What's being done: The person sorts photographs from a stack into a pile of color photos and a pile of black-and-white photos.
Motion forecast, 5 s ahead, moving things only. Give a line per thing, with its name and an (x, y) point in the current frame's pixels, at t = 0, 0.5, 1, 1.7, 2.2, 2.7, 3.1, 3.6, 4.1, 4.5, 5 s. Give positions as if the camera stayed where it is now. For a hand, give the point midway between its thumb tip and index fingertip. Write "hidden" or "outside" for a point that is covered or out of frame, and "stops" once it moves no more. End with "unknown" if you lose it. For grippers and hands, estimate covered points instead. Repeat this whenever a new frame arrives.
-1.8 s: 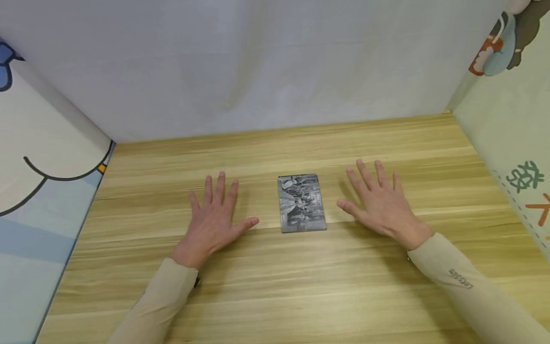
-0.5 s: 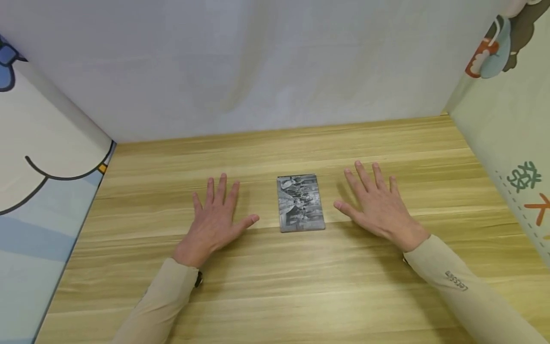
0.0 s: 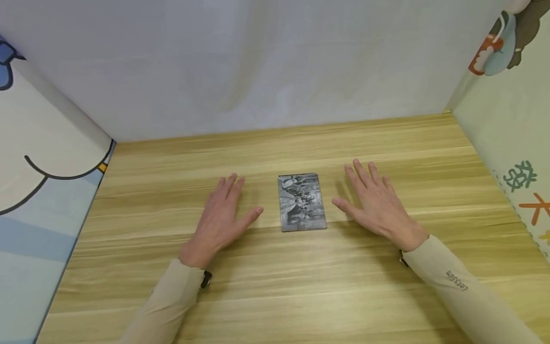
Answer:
black-and-white group photo: (302, 202) (302, 202) (302, 202) (302, 202) (302, 202) (302, 202) (302, 202) (302, 202) (295, 193) stops
left hand: (249, 191) (258, 188) (268, 187) (274, 188) (275, 190) (276, 194) (276, 196) (277, 197) (273, 188) (271, 186) (270, 191)
right hand: (334, 181) (331, 179) (325, 177) (318, 183) (317, 188) (314, 190) (318, 198) (316, 199) (307, 185) (307, 180) (311, 185)

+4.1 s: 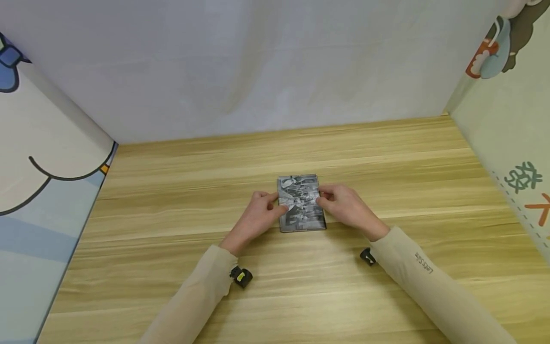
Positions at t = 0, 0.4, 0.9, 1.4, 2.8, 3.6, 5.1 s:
black-and-white group photo: (301, 203) (301, 199) (302, 204) (301, 208) (262, 215) (251, 222) (247, 225)
left hand: (278, 198) (276, 196) (275, 202) (272, 207) (236, 213) (228, 218) (226, 223)
right hand: (312, 194) (312, 188) (317, 194) (318, 198) (281, 203) (269, 209) (263, 212)

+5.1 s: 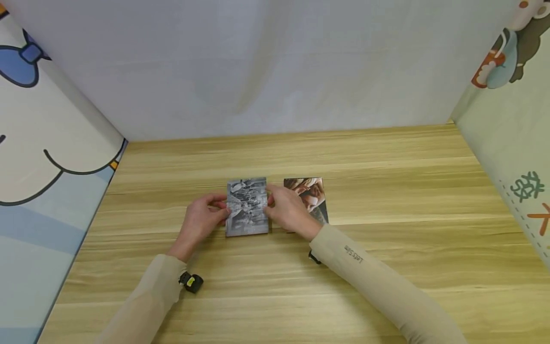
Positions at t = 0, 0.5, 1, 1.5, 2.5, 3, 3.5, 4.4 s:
left hand: (228, 203) (229, 205) (229, 206) (227, 204) (235, 193) (257, 191) (271, 193) (285, 196)
right hand: (262, 195) (263, 198) (265, 205) (263, 202) (277, 194) (294, 190) (311, 191) (315, 193)

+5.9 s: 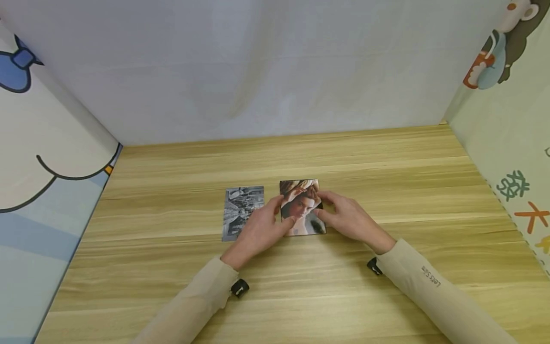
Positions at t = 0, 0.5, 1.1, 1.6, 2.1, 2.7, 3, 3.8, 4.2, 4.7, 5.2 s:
color close-up portrait photo: (302, 206) (304, 204) (304, 199) (308, 196) (316, 192) (325, 190) (333, 190) (352, 193) (359, 193) (362, 197) (366, 197)
left hand: (285, 204) (284, 201) (281, 197) (283, 196) (289, 194) (299, 193) (305, 193) (324, 196) (331, 198) (333, 200) (337, 200)
right hand: (311, 199) (313, 196) (318, 193) (324, 189) (330, 186) (341, 185) (347, 185) (365, 185) (371, 187) (373, 189) (375, 189)

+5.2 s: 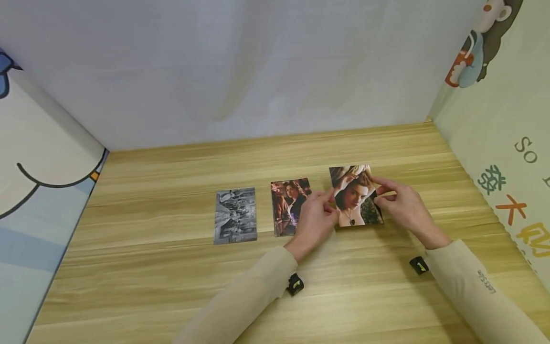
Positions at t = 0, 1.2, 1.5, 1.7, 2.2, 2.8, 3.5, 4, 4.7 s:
left hand: (328, 199) (333, 202) (332, 201) (332, 200) (335, 197) (324, 194) (289, 201) (283, 202) (279, 199)
right hand: (364, 188) (364, 192) (363, 193) (365, 192) (365, 187) (357, 183) (342, 186) (321, 192) (305, 194)

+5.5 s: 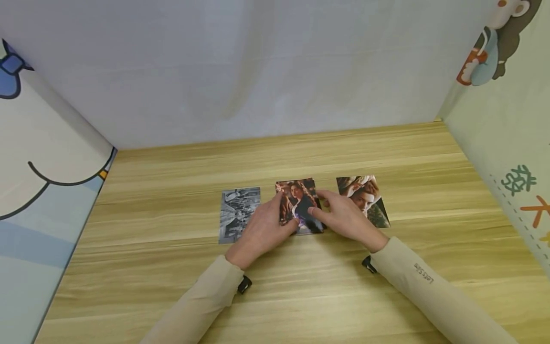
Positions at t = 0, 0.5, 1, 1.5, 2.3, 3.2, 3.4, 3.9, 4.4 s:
color photo of woman in dark clothes: (300, 205) (300, 205) (299, 204) (300, 202) (300, 200) (303, 195) (304, 193) (307, 187) (317, 186)
left hand: (287, 202) (286, 203) (285, 201) (281, 196) (277, 198) (278, 197) (279, 197) (282, 191) (292, 191)
right hand: (307, 197) (307, 197) (308, 196) (312, 194) (316, 192) (318, 187) (319, 187) (323, 182) (334, 182)

